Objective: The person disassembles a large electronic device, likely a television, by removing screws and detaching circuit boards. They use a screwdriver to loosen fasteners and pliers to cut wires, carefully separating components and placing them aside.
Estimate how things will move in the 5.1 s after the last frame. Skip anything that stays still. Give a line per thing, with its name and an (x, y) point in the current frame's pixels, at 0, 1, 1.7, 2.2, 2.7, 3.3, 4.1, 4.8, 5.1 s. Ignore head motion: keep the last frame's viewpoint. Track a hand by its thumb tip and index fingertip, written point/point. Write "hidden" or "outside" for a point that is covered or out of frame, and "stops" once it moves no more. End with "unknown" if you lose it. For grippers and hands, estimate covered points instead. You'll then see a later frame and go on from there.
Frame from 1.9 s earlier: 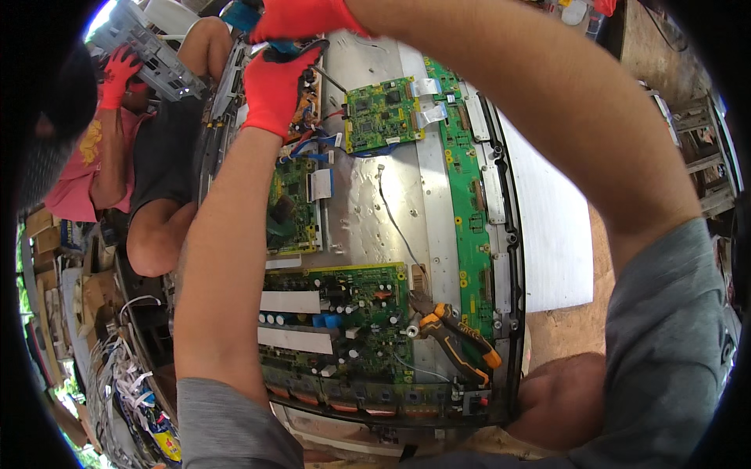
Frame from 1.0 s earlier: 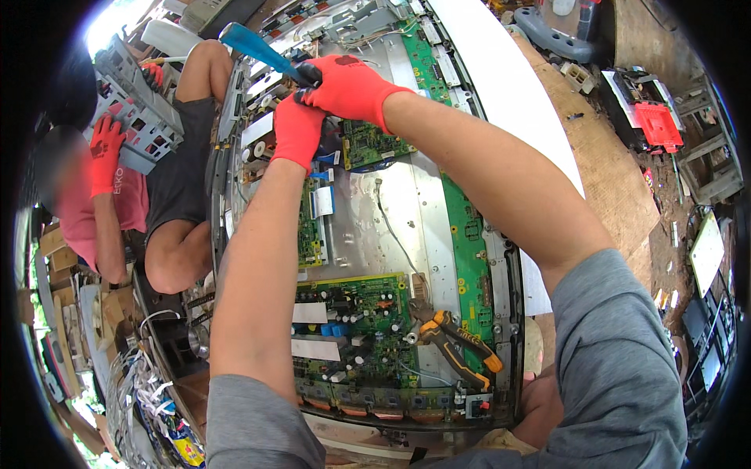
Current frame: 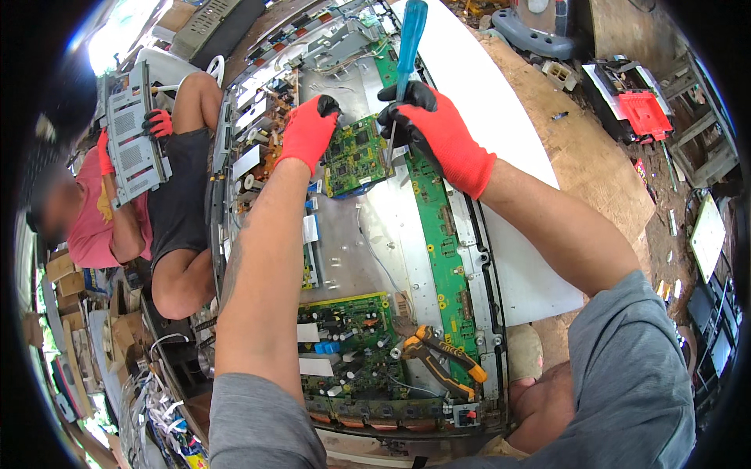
blue-handled screwdriver: (401, 89) (373, 169) (442, 388) (474, 265) (433, 294) stops
small square green circuit board: (357, 156) (357, 156) (357, 156) (357, 156) (357, 156) (355, 144) (353, 176) (356, 181) (364, 175)
left hand: (335, 112)/(330, 105) (346, 453)/(338, 440) (385, 433)/(375, 423) (368, 438)/(354, 439) outside/(371, 456) outside/(367, 453) (378, 465)/(366, 443) (303, 166)/(307, 142) (321, 177)/(319, 151)
right hand: (395, 107)/(383, 98) (421, 108)/(370, 109) (462, 340)/(432, 304) (473, 263)/(481, 237) (404, 204)/(393, 145) (394, 157)/(361, 121) (356, 199)/(351, 133) (326, 150)/(341, 138) (334, 144)/(346, 134)

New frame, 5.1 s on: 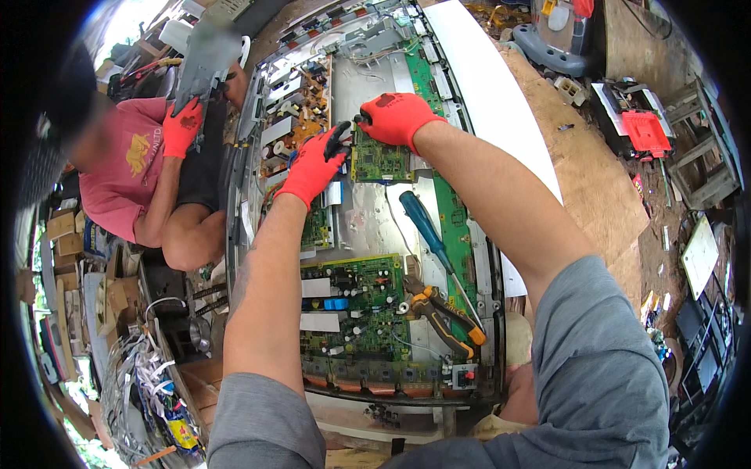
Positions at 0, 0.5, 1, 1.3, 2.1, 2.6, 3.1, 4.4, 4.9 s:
small square green circuit board: (383, 155) (384, 156) (380, 154) (379, 152) (383, 156) (383, 154) (384, 150) (374, 111) (377, 124)
left hand: (342, 153)/(343, 130) (348, 155)/(344, 131) (343, 154)/(341, 131) (341, 152)/(340, 131) (349, 155)/(347, 132) (345, 155)/(346, 136) (345, 151)/(346, 128) (375, 160)/(360, 146) (376, 165)/(360, 149)
right hand: (359, 124)/(370, 117) (363, 130)/(374, 122) (357, 130)/(367, 118) (358, 127)/(365, 115) (361, 128)/(367, 115) (359, 129)/(363, 114) (359, 128)/(362, 113) (381, 76)/(398, 76) (385, 87)/(401, 94)

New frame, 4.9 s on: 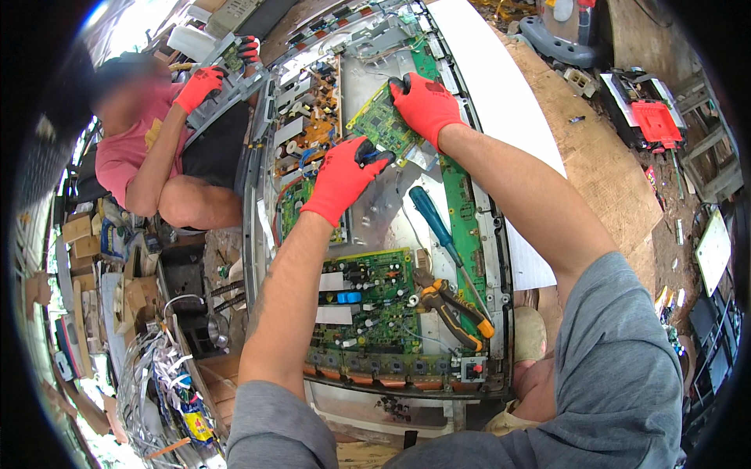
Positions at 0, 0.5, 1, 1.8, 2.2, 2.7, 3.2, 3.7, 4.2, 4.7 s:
small square green circuit board: (386, 122) (380, 123) (382, 131) (384, 116) (386, 105) (394, 73) (322, 333) (265, 351) (269, 356) (259, 351)
blue cable with connector: (372, 158) (368, 161) (374, 164) (371, 149) (363, 141) (359, 175) stops
left hand: (387, 162)/(371, 146) (381, 169)/(361, 141) (384, 176)/(370, 155) (378, 151)/(364, 142) (376, 147)/(360, 147) (350, 227)/(330, 185) (334, 382)/(316, 341) (280, 386)/(273, 362) (282, 393)/(275, 374) (272, 396)/(250, 385)
right hand: (392, 86)/(408, 91) (384, 86)/(400, 89) (383, 93)/(399, 92) (391, 81)/(409, 85) (399, 72)/(416, 75) (420, 39)/(424, 48) (312, 278)/(318, 265) (360, 344)/(342, 305) (322, 371)/(299, 337) (313, 372)/(270, 315)

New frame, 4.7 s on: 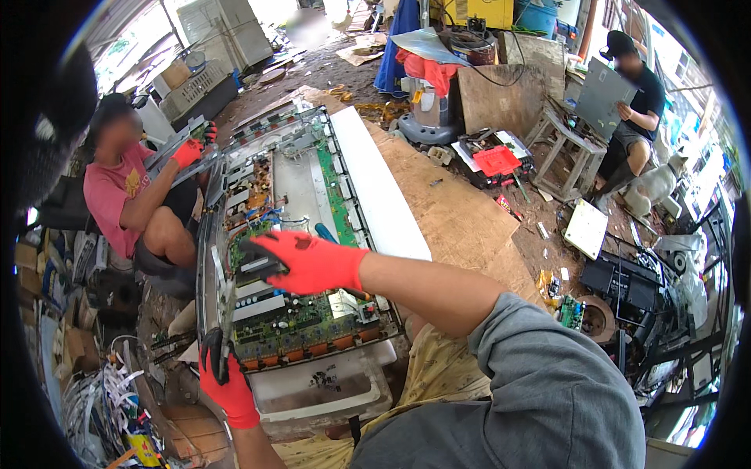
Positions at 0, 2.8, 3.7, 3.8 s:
right hand: (270, 281)/(252, 245) (417, 338)/(418, 329) (464, 344)/(467, 335) (467, 345)/(470, 336)

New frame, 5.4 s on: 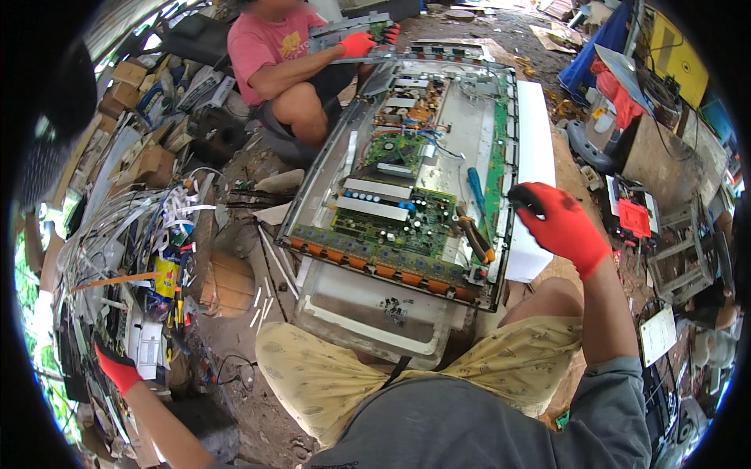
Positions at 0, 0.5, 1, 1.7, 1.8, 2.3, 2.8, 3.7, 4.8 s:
orange and black pliers: (473, 236) (473, 236) (473, 236) (473, 236) (473, 236) (482, 237) (489, 229) (487, 226) (493, 226)
left hand: (119, 331)/(108, 324) (320, 239)/(315, 224) (342, 239)/(342, 222) (312, 238)/(309, 218) (324, 240)/(319, 216) (340, 257)/(341, 224) (339, 256)/(337, 221) (412, 284)/(426, 258) (429, 282)/(439, 264)
right hand: (532, 212)/(528, 193) (472, 224)/(481, 210) (456, 209)/(459, 187) (479, 241)/(481, 206) (477, 235)/(477, 208) (481, 246)/(488, 219) (488, 228)/(490, 215) (496, 250)/(499, 222) (483, 199)/(495, 189)

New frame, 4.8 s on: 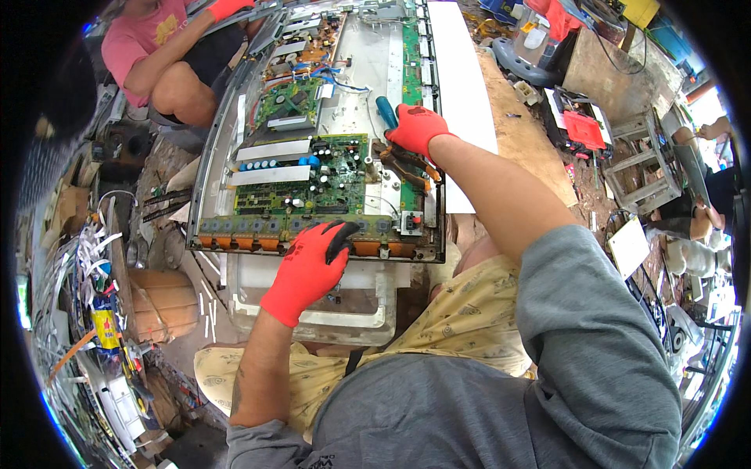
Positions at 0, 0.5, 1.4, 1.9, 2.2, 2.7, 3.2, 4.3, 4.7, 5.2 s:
blue-handled screwdriver: (394, 127) (437, 84) (400, 157) (408, 152) (405, 156) (407, 159) (406, 160) (406, 164) (404, 162) (409, 150)
left hand: (344, 252)/(351, 226) (313, 228)/(320, 202) (407, 201)/(412, 185) (407, 198)/(410, 186) (404, 200)/(406, 192) (405, 202)/(407, 193) (402, 203)/(403, 193) (401, 209)/(403, 200) (399, 215)/(398, 199) (406, 194)/(401, 170)
right hand: (390, 134)/(403, 120) (429, 79)/(424, 73) (412, 165)/(391, 112) (414, 159)/(398, 115) (412, 160)/(394, 119) (415, 167)/(398, 119) (414, 167)/(398, 111) (414, 177)/(398, 121) (386, 164)/(368, 147) (383, 145)/(391, 97)

